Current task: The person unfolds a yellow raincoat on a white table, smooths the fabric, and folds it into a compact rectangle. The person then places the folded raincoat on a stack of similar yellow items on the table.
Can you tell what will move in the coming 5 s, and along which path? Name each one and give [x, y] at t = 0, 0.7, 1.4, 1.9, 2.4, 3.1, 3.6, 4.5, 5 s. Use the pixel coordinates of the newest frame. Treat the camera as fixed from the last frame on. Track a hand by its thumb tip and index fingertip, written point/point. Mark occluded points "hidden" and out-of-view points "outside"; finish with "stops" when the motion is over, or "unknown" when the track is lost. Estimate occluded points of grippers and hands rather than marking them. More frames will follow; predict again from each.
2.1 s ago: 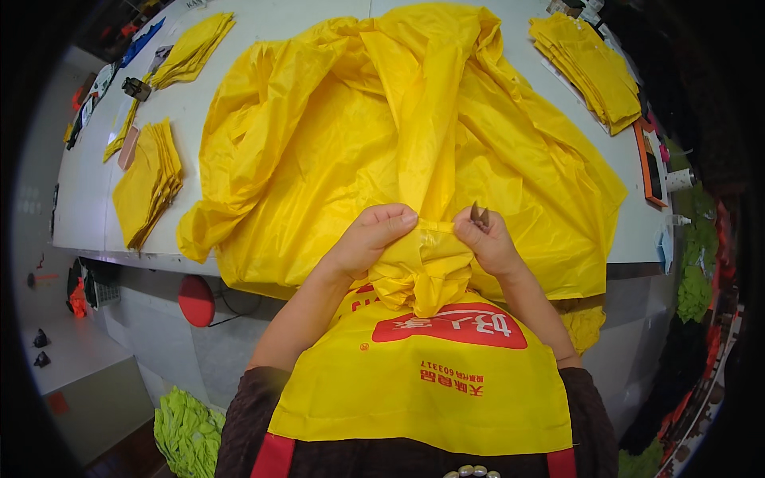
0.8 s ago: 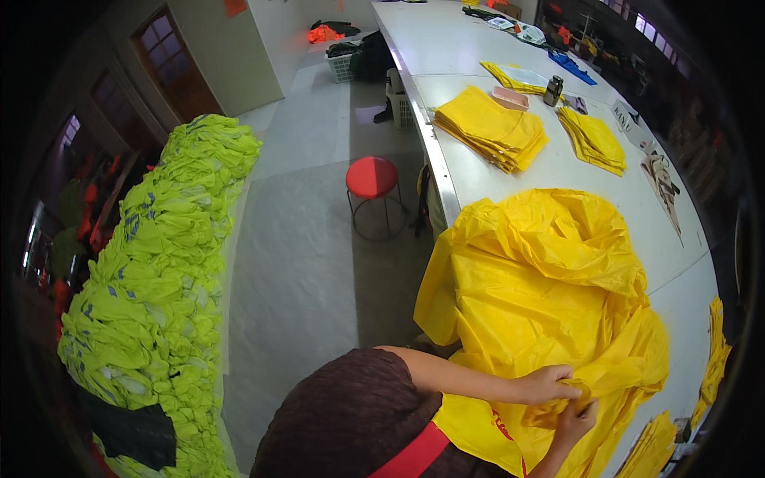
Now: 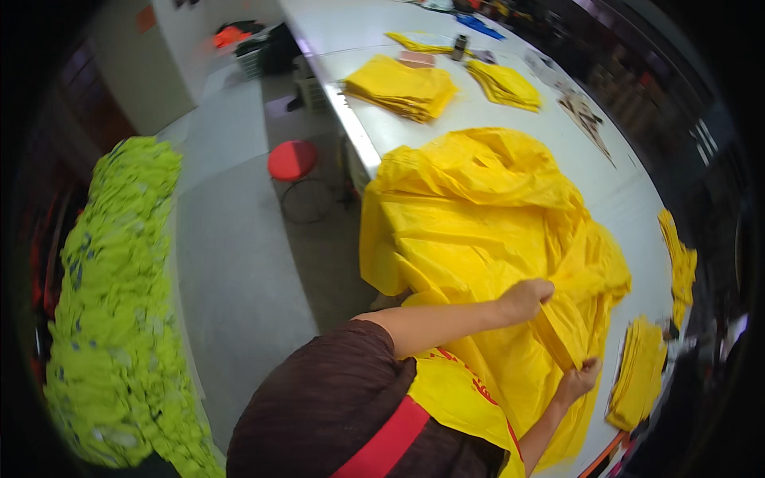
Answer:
yellow raincoat: [496, 257] [520, 289] [529, 316] [548, 322] [528, 318] [530, 304] [554, 300] [545, 293] [550, 303]
pink thread snips: hidden hidden [580, 410] [605, 436] outside [594, 332] [608, 343] [595, 329] [591, 388]
left hand: [538, 301]/[541, 300] [416, 250]/[423, 249] [526, 361]/[534, 356] [536, 349]/[541, 347] [428, 254]/[431, 251] [561, 272]/[556, 236] [569, 271]/[577, 262] [557, 292]/[554, 290] [545, 311]/[551, 310]
right hand: [581, 359]/[584, 365] [482, 416]/[483, 417] [574, 410]/[579, 411] [601, 431]/[595, 430] outside [590, 335]/[587, 336] [602, 348]/[606, 342] [588, 329]/[589, 330] [588, 387]/[589, 386]

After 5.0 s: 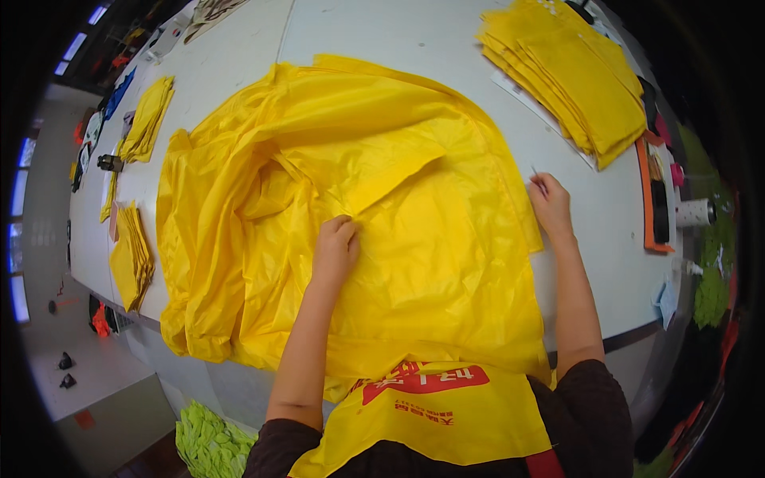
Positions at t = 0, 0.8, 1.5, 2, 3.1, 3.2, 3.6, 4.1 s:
yellow raincoat: [347, 221] [402, 274] [401, 296] [386, 302] [245, 311] [232, 319] [224, 385] outside
pink thread snips: [539, 183] [555, 358] [571, 310] [599, 299] stops
left hand: [354, 233]/[357, 223] [514, 463]/[525, 448] [532, 324]/[529, 316] [520, 321]/[519, 311] [312, 387]/[274, 373] [301, 374]/[272, 361] [243, 441]/[236, 439] [175, 471]/[167, 467]
right hand: [533, 184]/[534, 179] [547, 363]/[542, 364] [569, 305]/[564, 299] [532, 367]/[549, 346] [315, 327]/[314, 294] [298, 359]/[296, 336] [245, 420]/[236, 398] outside

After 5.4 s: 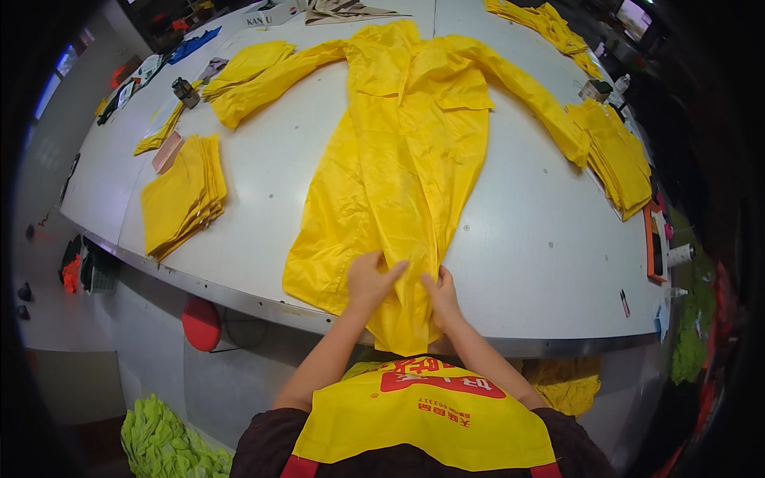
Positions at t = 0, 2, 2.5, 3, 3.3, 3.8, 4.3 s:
yellow raincoat: [400, 173] [436, 209] [438, 218] [435, 216] [433, 218] [431, 216] [436, 228]
left hand: [401, 268]/[382, 255] [379, 225]/[385, 224] [412, 258]/[419, 259] [460, 238]/[457, 239] [477, 252]/[476, 255] [460, 247]/[455, 253] [468, 277]/[463, 278]
right hand: [425, 272]/[431, 263] [481, 260]/[486, 256] [482, 238]/[489, 237] [489, 207]/[479, 207] [468, 191]/[459, 192] [469, 282]/[474, 279] [475, 283]/[475, 265]

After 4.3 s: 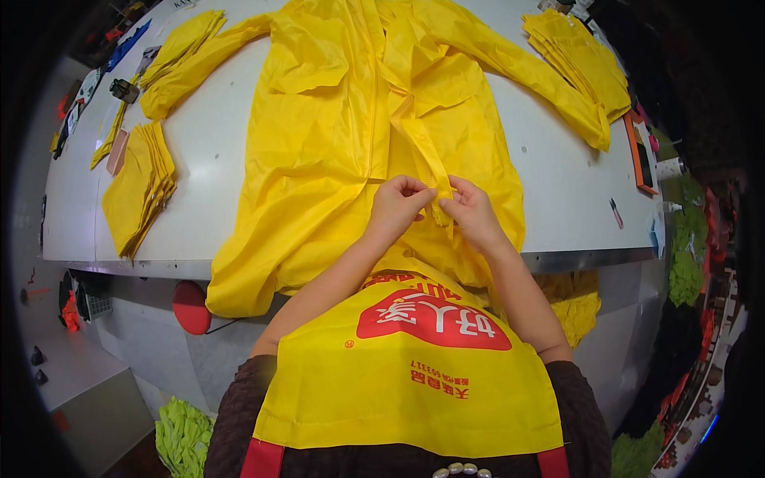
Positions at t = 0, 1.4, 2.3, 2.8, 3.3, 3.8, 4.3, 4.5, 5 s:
yellow raincoat: [385, 143] [364, 156] [374, 140] [366, 144] [372, 146] [373, 152] [374, 153] stops
left hand: [431, 190]/[426, 193] [447, 186]/[441, 186] [351, 167]/[355, 174] [360, 172]/[369, 181] [369, 173]/[371, 175] [373, 176]/[380, 177] [379, 176]/[385, 178] [382, 183]/[385, 188] [380, 188]/[381, 195]
right hand: [440, 196]/[438, 177] [451, 212]/[452, 203] [394, 150]/[386, 154] [374, 171]/[371, 178] [394, 176]/[388, 178] [395, 186]/[392, 184] [395, 186]/[394, 186] [398, 182]/[396, 185] [387, 204]/[391, 196]

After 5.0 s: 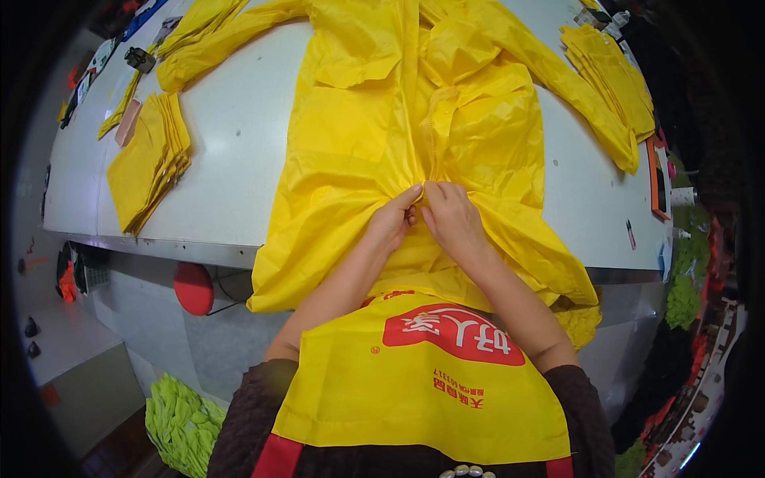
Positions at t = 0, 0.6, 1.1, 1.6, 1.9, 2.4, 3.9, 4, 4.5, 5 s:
yellow raincoat: [416, 155] [419, 162] [414, 134] [401, 110] [433, 139] [428, 141] [375, 180] [372, 181] [386, 180] [415, 178]
left hand: [417, 186]/[417, 193] [399, 213]/[395, 215] [377, 211]/[373, 209] [265, 125]/[253, 115] [285, 141]/[281, 140] [264, 169]/[267, 168] [275, 201]/[288, 208] [278, 197]/[291, 205] [253, 197]/[256, 192] [253, 166]/[236, 161]
right hand: [427, 204]/[431, 197] [449, 120]/[445, 111] [588, 143]/[589, 139] [577, 296]/[577, 295] [587, 196]/[584, 196] [545, 109]/[538, 109] [374, 210]/[381, 209] [359, 198]/[368, 202] [520, 171]/[523, 172] [561, 170]/[558, 158]

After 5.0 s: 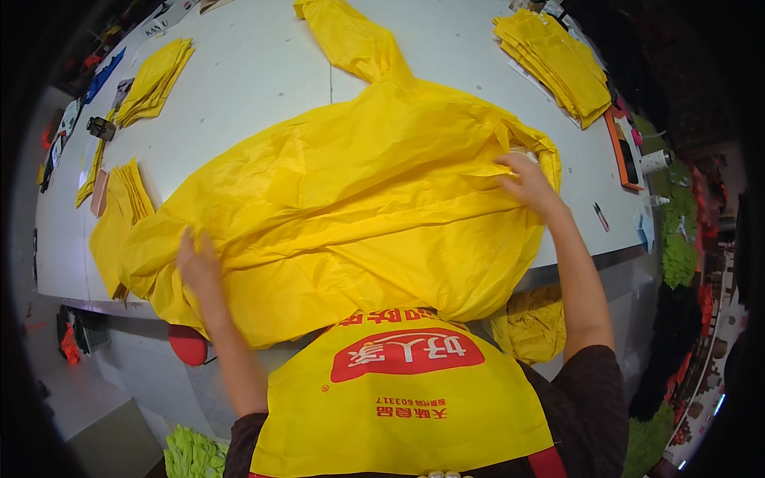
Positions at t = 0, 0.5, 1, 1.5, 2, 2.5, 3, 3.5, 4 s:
yellow raincoat: [353, 215] [363, 207] [372, 204] [369, 204] [353, 221] [317, 228] [312, 218] [309, 210] [294, 209]
left hand: [204, 233]/[190, 230] [430, 196]/[421, 185] [424, 197]/[421, 196] [425, 196]/[420, 196] [431, 195]/[422, 188] [271, 241]/[269, 239] [163, 234]/[175, 239] [157, 245]/[157, 249] [252, 256]/[244, 249]
right hand: [502, 174]/[497, 161] [500, 177]/[503, 175] [504, 174]/[502, 172] [503, 177]/[504, 175] [510, 174]/[516, 173] [398, 216]/[398, 187] [404, 127]/[409, 106] [370, 70]/[371, 67] [299, 212]/[298, 209]

